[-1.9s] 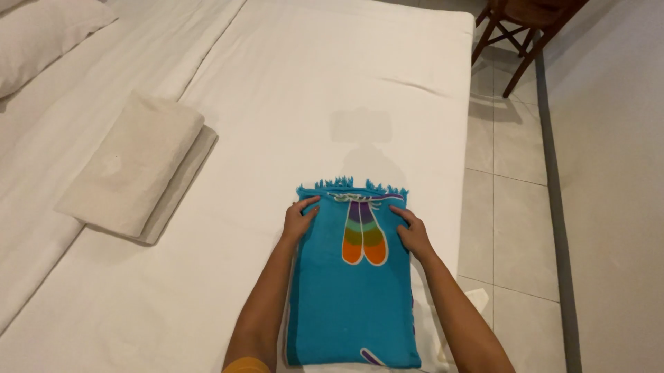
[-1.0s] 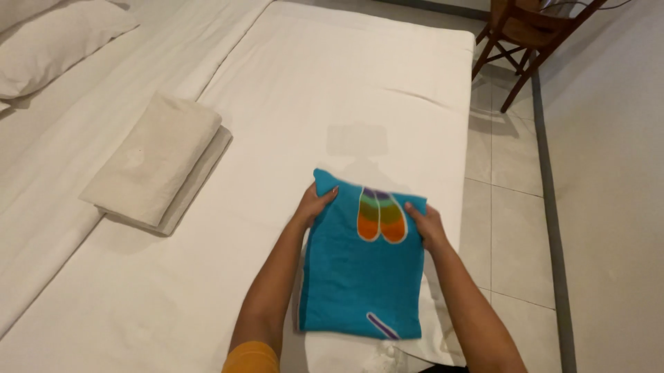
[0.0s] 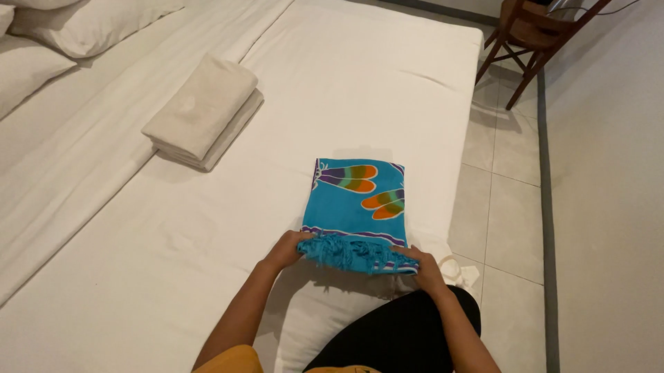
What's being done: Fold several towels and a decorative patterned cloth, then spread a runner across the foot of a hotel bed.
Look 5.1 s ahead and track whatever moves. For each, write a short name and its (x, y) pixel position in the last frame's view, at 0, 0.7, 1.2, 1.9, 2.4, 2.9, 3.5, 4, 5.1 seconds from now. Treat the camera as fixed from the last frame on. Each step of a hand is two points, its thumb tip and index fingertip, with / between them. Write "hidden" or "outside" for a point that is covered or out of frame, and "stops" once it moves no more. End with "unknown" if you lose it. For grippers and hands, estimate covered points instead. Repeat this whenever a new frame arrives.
turquoise patterned cloth: (358, 216) (355, 249) (361, 246) (359, 247) (357, 206) (355, 230) (350, 228) (349, 231) (279, 215)
left hand: (311, 250)/(320, 238) (321, 229)/(322, 238) (323, 213)/(324, 221) (326, 214)/(319, 209) (310, 226)/(316, 221) (346, 225)/(350, 213) (330, 218)/(316, 204) (314, 227)/(299, 223) (264, 195)/(282, 195)
right hand: (399, 271)/(391, 249) (395, 245)/(396, 245) (404, 227)/(403, 232) (397, 225)/(399, 223) (417, 236)/(408, 226) (376, 218)/(381, 202) (363, 224)/(378, 206) (382, 239)/(402, 226) (346, 230)/(354, 216)

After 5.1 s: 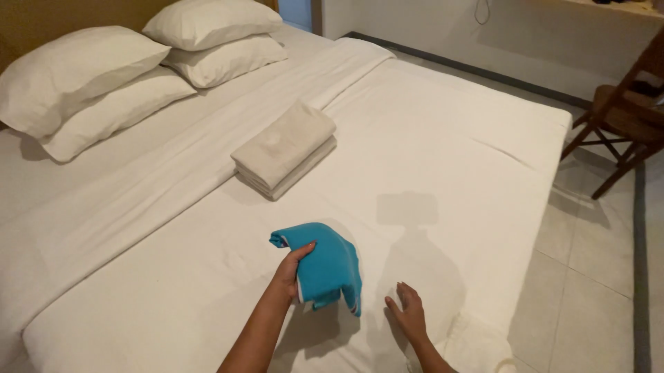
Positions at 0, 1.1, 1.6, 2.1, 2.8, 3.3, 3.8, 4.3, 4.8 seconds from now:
turquoise patterned cloth: (325, 265) (283, 130) (288, 125) (325, 146) (359, 262) (342, 228) (298, 114) (306, 142) (286, 141)
left hand: (316, 242)/(332, 246) (267, 145)/(262, 151) (283, 134)/(265, 137) (327, 118)/(330, 101) (342, 189)/(351, 177) (267, 212)/(251, 203) (255, 168)/(236, 167) (256, 167)/(240, 159) (276, 178)/(264, 161)

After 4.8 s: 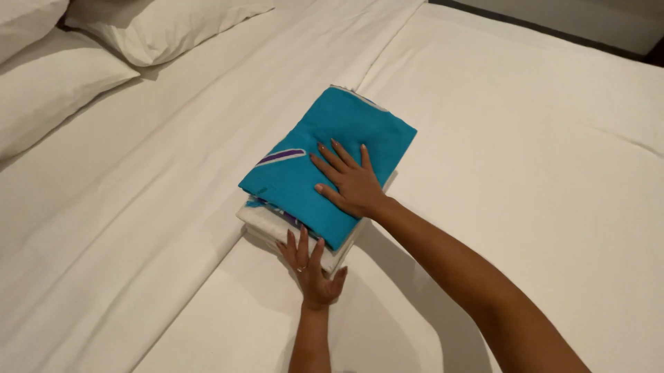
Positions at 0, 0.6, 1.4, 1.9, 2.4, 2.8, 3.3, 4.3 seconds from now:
left hand: (346, 269)/(322, 241) (344, 269)/(309, 251) outside outside outside outside unknown
right hand: (317, 184)/(315, 148) (488, 320)/(495, 285) outside outside outside outside outside outside/(586, 365)

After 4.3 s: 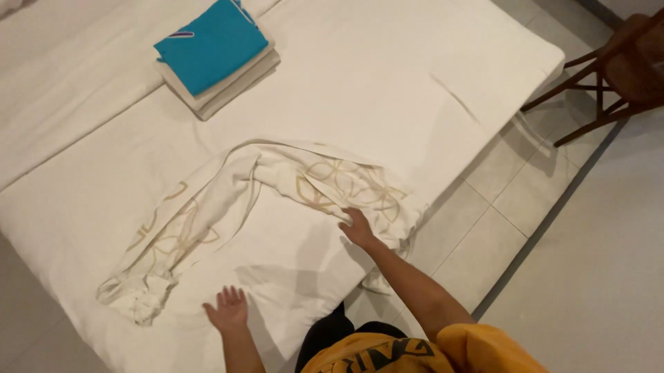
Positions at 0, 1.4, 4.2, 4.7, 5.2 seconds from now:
white bed runner with gold pattern: (259, 171) (256, 239) (407, 22) (360, 110) (350, 126)
left hand: (201, 304)/(218, 292) (381, 216)/(381, 225) unknown
right hand: (339, 224)/(343, 208) (427, 264)/(419, 264) outside (483, 78)/(477, 87) (471, 88)/(470, 94)

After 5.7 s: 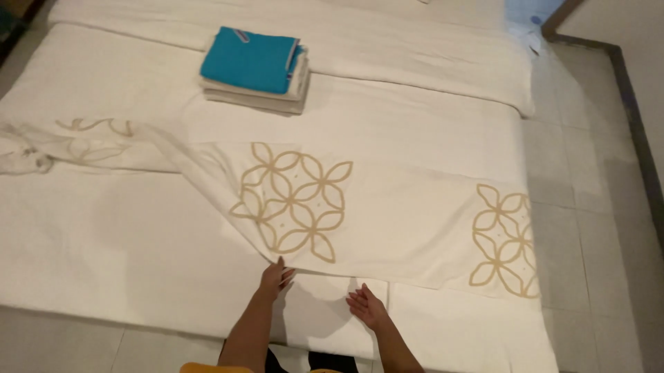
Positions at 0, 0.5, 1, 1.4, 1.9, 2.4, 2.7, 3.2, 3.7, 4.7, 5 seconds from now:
white bed runner with gold pattern: (294, 202) (301, 210) (301, 210) (301, 210) (229, 185) (125, 143) outside (47, 158) (112, 188) (35, 110) (101, 131)
left hand: (281, 257)/(287, 266) (237, 282)/(241, 287) (118, 260)/(125, 258) (71, 217)/(79, 218) (65, 168)/(67, 175) (37, 139)/(44, 135) outside outside outside/(4, 227) (26, 100)/(38, 109) (50, 117)/(63, 119)
right hand: (365, 284)/(355, 291) (294, 291)/(289, 294) (233, 295)/(231, 295) (145, 290)/(148, 286) (100, 288)/(104, 287) (27, 292)/(37, 288) outside outside outside outside outside/(5, 208)

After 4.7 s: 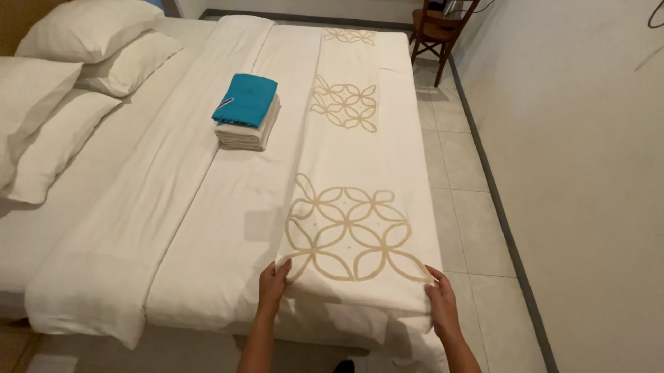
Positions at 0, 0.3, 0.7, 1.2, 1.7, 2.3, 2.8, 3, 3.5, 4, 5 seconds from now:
white bed runner with gold pattern: (345, 145) (337, 153) (344, 169) (342, 179) (346, 217) (341, 186) (346, 176) (342, 175) (339, 172) (340, 185) (343, 193)
left hand: (290, 262)/(293, 263) (283, 297)/(279, 297) (287, 314)/(280, 317) (281, 301)/(276, 308) (282, 331)/(275, 330) (279, 309)/(271, 309) (283, 290)/(276, 296) (278, 288)/(275, 293) (271, 285)/(271, 294) (274, 302)/(273, 310) (269, 326)/(275, 330)
right hand: (427, 287)/(426, 270) (394, 323)/(392, 319) (398, 326)/(399, 325) (408, 318)/(412, 320) (414, 345)/(416, 339) (402, 322)/(404, 317) (395, 299)/(403, 308) (396, 298)/(402, 301) (403, 292)/(404, 302) (401, 307)/(403, 317) (417, 325)/(401, 320)

